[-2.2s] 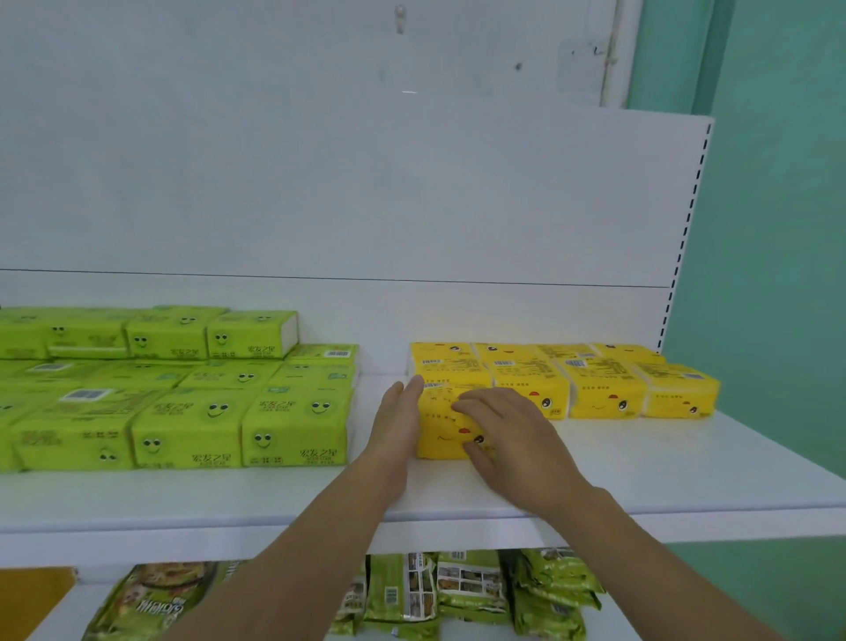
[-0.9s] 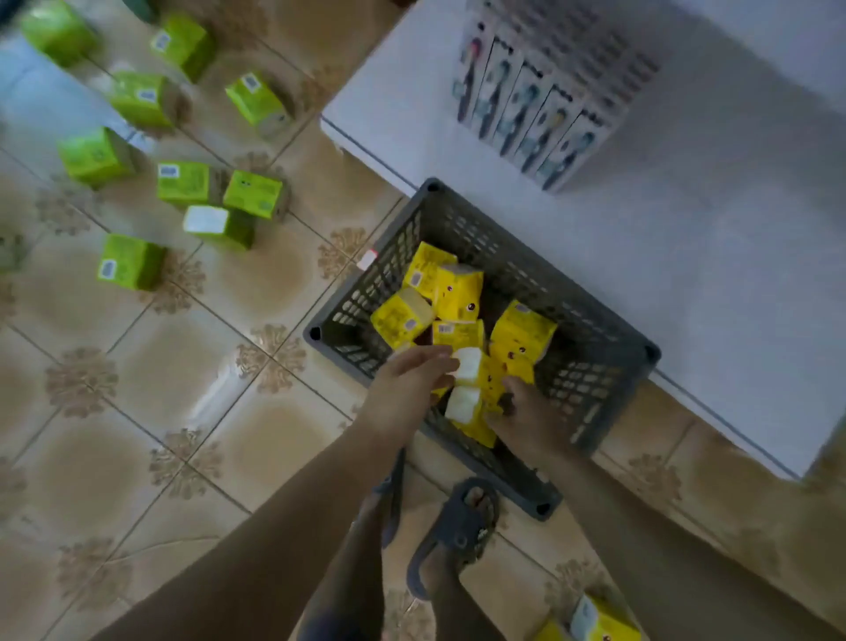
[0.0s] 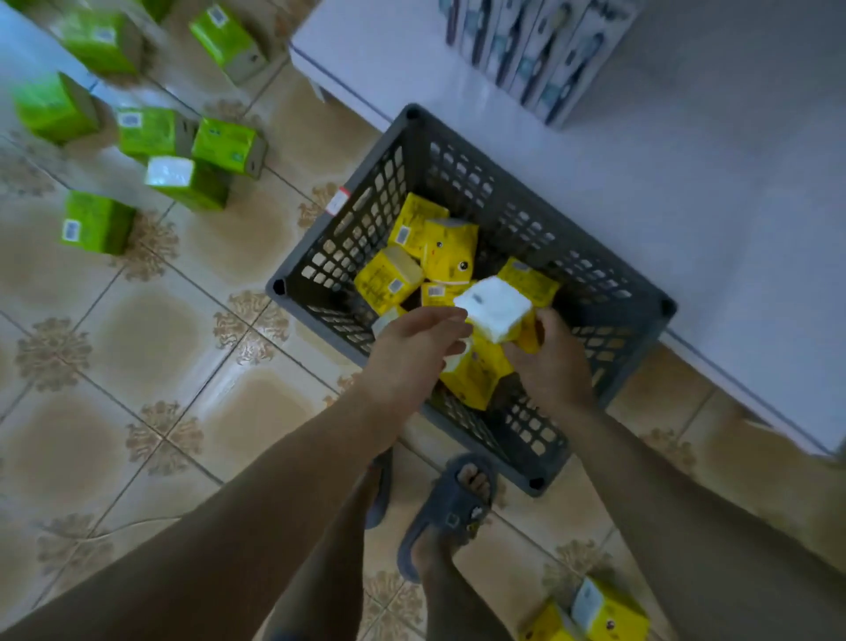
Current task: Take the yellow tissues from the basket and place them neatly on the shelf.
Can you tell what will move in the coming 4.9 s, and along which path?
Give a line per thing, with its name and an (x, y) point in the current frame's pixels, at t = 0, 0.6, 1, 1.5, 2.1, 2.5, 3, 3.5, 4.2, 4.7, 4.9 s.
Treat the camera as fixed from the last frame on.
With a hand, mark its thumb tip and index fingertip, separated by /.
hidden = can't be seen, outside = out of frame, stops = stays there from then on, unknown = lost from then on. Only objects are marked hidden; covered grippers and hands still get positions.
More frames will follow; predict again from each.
yellow tissue pack: (469, 377) (469, 377) (469, 377) (469, 377) (469, 377) (469, 377) (469, 377) (469, 377) (461, 363) (476, 368) (522, 357)

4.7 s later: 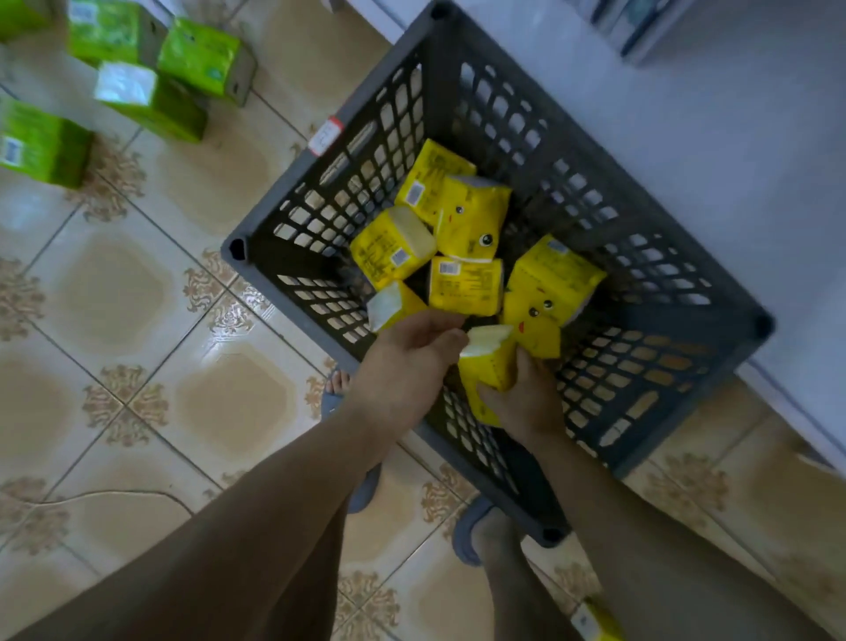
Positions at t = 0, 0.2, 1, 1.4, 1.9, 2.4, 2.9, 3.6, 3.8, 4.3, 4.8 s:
yellow tissue pack: (489, 370) (575, 389) hidden hidden hidden hidden hidden hidden hidden hidden hidden
left hand: (464, 328)/(473, 317) (556, 334)/(560, 312) unknown
right hand: (471, 383)/(511, 331) (543, 399)/(587, 334) unknown

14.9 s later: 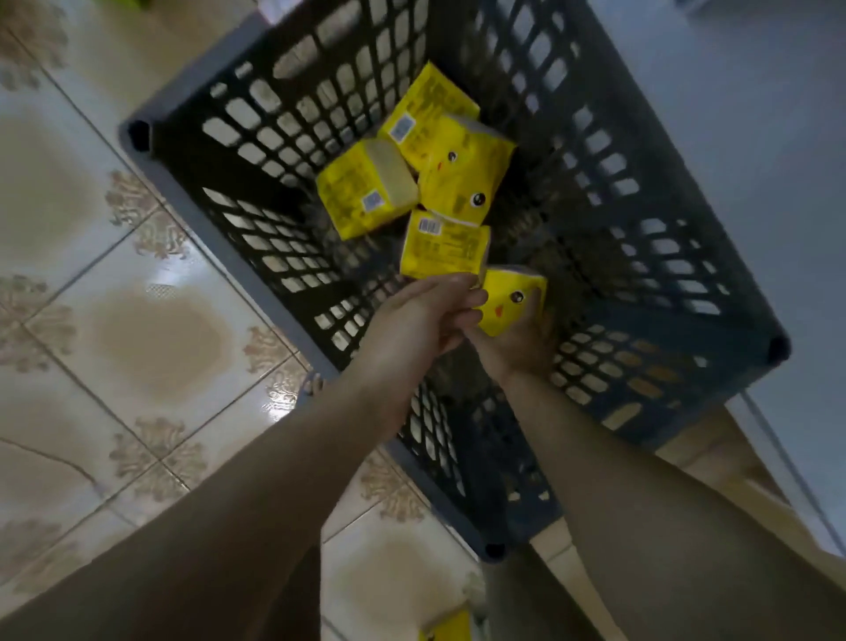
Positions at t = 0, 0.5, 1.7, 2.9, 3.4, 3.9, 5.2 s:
right hand: (464, 321)/(534, 289) (494, 315)/(561, 271) unknown

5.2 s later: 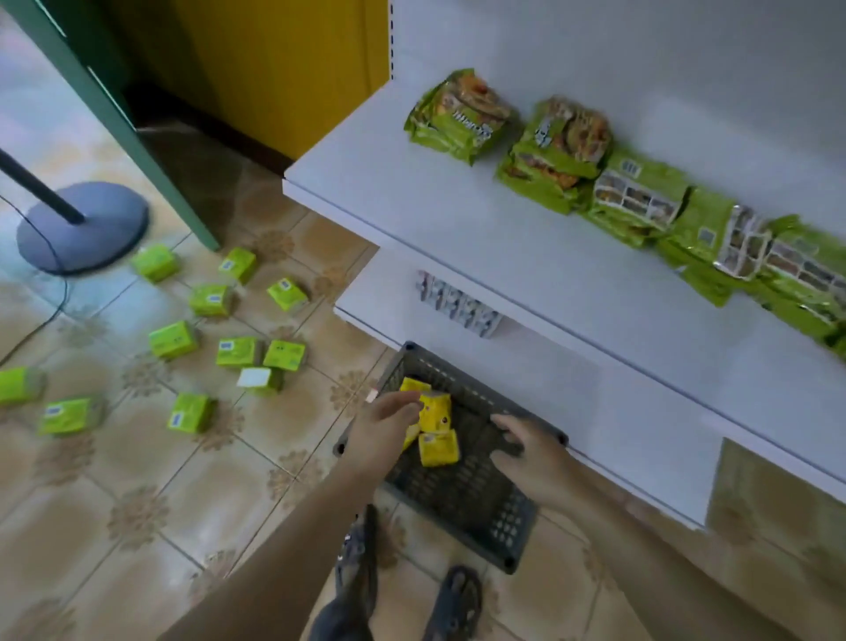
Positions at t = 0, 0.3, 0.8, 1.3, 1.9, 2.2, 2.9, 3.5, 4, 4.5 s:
yellow tissue pack: (435, 411) (435, 411) (435, 411) (433, 401) (446, 410) (491, 412) hidden hidden hidden hidden
left hand: (417, 406)/(428, 400) (385, 405)/(391, 402) (410, 418)/(414, 414) (408, 417)/(414, 414) (422, 404)/(427, 399) (442, 382)/(453, 374) unknown
right hand: (489, 447)/(489, 410) (434, 448)/(445, 425) (420, 419)/(446, 410) (415, 410)/(447, 402) (437, 417)/(453, 404) (483, 421)/(500, 402) unknown

